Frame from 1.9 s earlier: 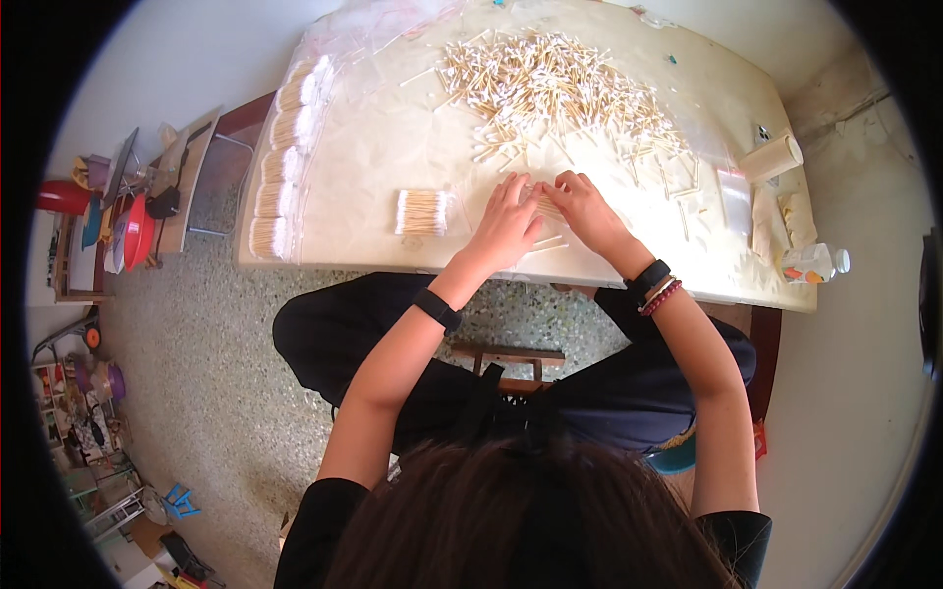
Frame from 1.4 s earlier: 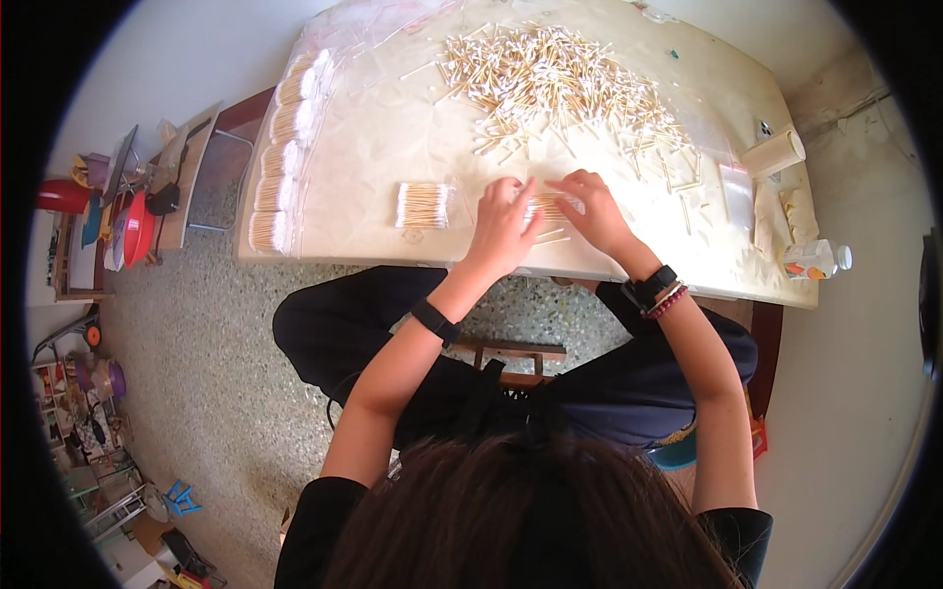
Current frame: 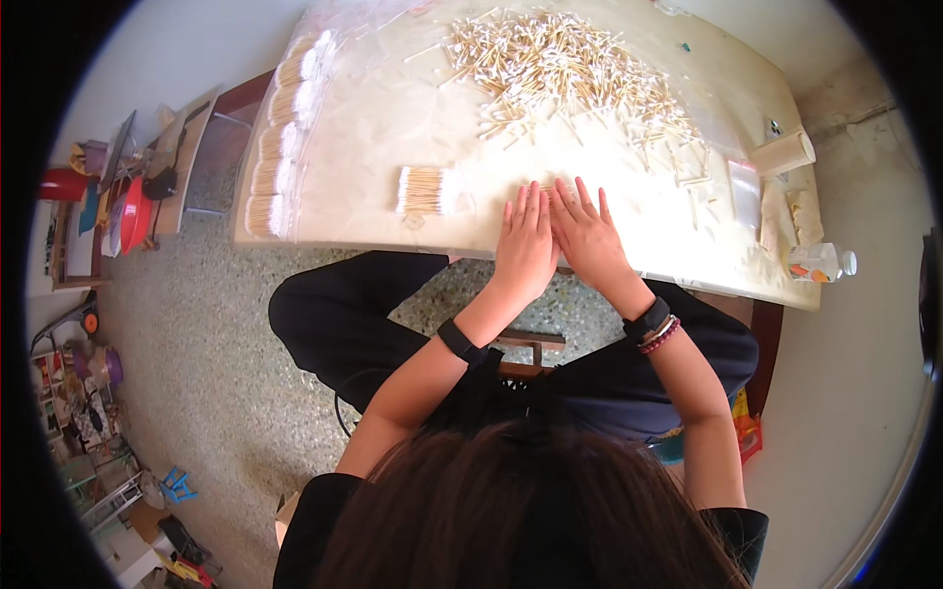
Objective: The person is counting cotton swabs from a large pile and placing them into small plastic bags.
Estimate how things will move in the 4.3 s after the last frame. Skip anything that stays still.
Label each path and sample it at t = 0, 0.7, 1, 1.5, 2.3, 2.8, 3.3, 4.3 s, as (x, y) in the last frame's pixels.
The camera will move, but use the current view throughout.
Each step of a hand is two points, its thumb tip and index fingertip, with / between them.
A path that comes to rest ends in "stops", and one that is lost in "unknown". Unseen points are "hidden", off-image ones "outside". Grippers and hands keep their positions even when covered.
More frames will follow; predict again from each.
left hand: (553, 237)/(542, 193) (557, 217)/(544, 170) (559, 217)/(543, 165) (559, 223)/(544, 176) (563, 238)/(540, 191) (556, 230)/(539, 186) (555, 220)/(545, 173) (519, 179)/(499, 148)
right hand: (557, 228)/(554, 192) (557, 207)/(557, 172) (556, 203)/(559, 169) (556, 211)/(557, 176) (560, 233)/(559, 199) (558, 227)/(560, 190) (562, 215)/(565, 177) (589, 187)/(601, 164)

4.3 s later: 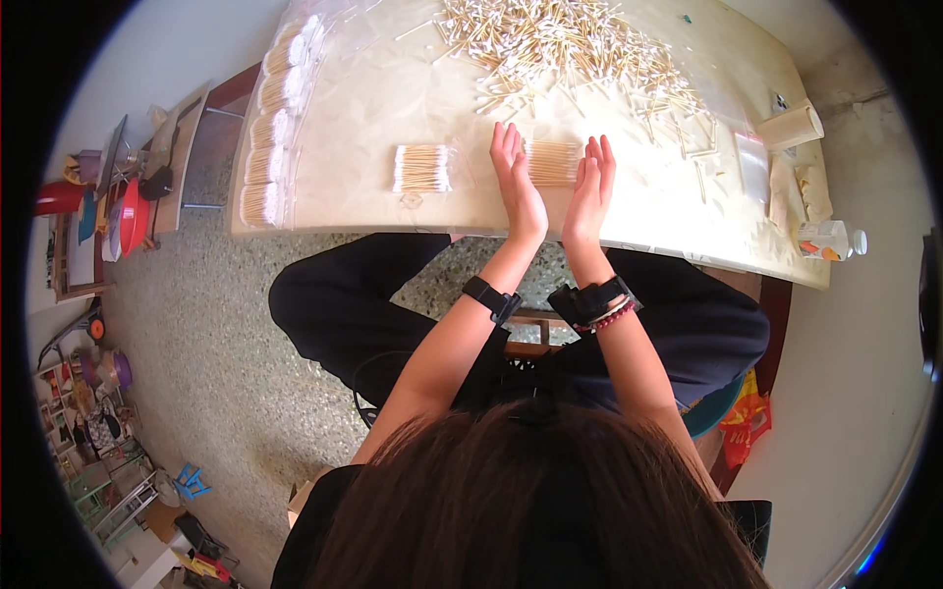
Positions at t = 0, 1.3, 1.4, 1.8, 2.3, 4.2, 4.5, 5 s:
bunch of cotton swabs: (553, 163) (551, 162) (552, 163) (554, 167) (552, 167) (551, 180) stops
left hand: (520, 153)/(498, 123) (561, 218)/(549, 167) (562, 220)/(550, 170) (562, 215)/(551, 171) (560, 215)/(551, 171) (515, 161)/(497, 133) (512, 159)/(500, 138) (537, 178)/(528, 148)
right hand: (592, 159)/(604, 137) (570, 214)/(568, 170) (569, 214)/(569, 171) unknown

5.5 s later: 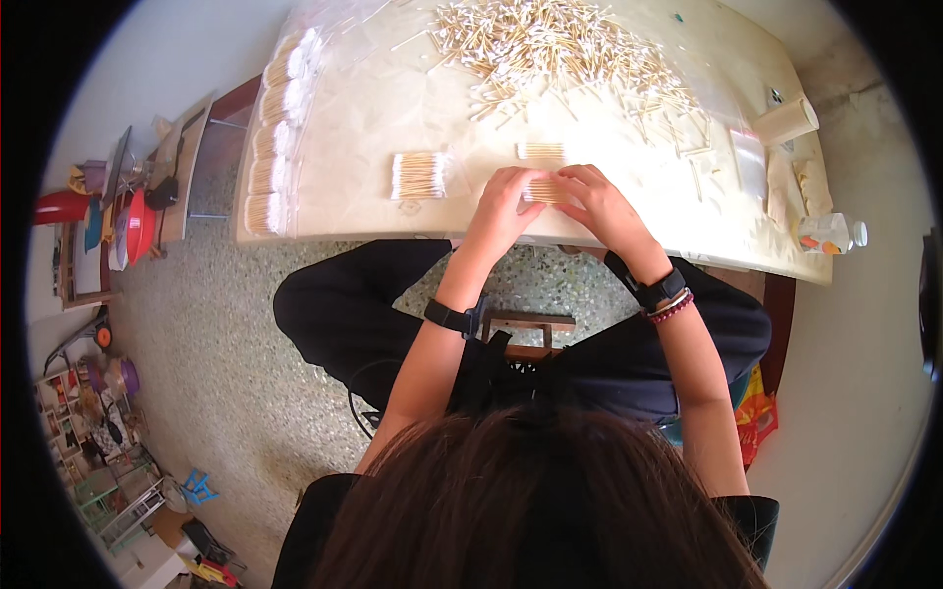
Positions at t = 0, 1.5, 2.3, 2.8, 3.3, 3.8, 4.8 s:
bunch of cotton swabs: (548, 190) (552, 193) (554, 195) (555, 196) (549, 195) (546, 194) (549, 224)
left hand: (543, 204)/(541, 174) (544, 197)/(542, 191) (546, 201)/(545, 196) (545, 205)/(549, 200) (544, 205)/(548, 197) (542, 205)/(546, 198) (535, 200)/(534, 235)
right hand: (565, 204)/(555, 177) (564, 203)/(559, 186) (562, 202)/(561, 188) (563, 202)/(563, 190) (565, 201)/(561, 190) (554, 208)/(559, 199) (546, 205)/(562, 235)

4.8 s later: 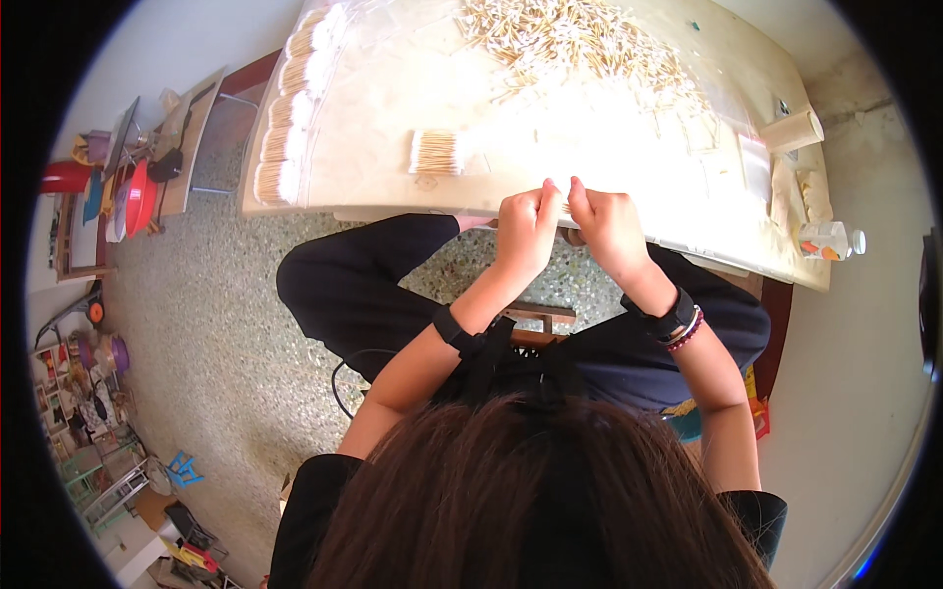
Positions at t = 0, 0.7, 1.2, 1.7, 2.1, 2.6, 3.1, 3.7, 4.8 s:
bunch of cotton swabs: (564, 208) (567, 201) (559, 216) (572, 205) (582, 197) (566, 200) (563, 200) (553, 191) (553, 188)
small plastic bag of cotton swabs: (438, 152) (438, 152) (437, 154) (493, 168) (526, 181) (542, 189) stops
left hand: (554, 182)/(549, 218) (515, 150)/(504, 145) (479, 155)/(463, 116) (538, 185)/(527, 142) (570, 193)/(567, 156) (531, 184)/(538, 150) (541, 195)/(558, 171) (528, 181)/(534, 150) (524, 178)/(530, 149)

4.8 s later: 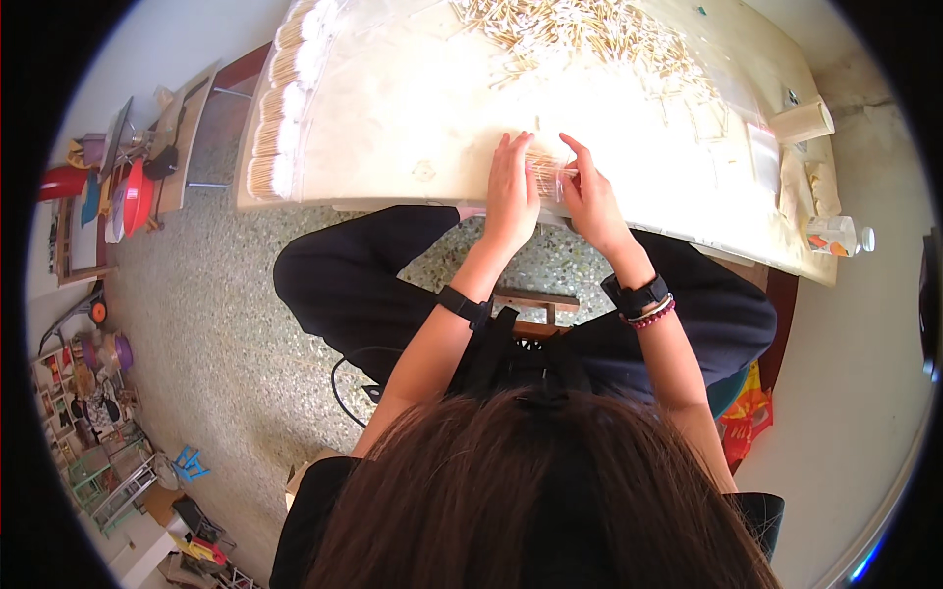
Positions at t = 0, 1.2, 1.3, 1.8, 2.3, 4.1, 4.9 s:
right hand: (564, 178)/(564, 139) (567, 183)/(593, 137) (566, 180)/(595, 136) (563, 175)/(587, 134) stops

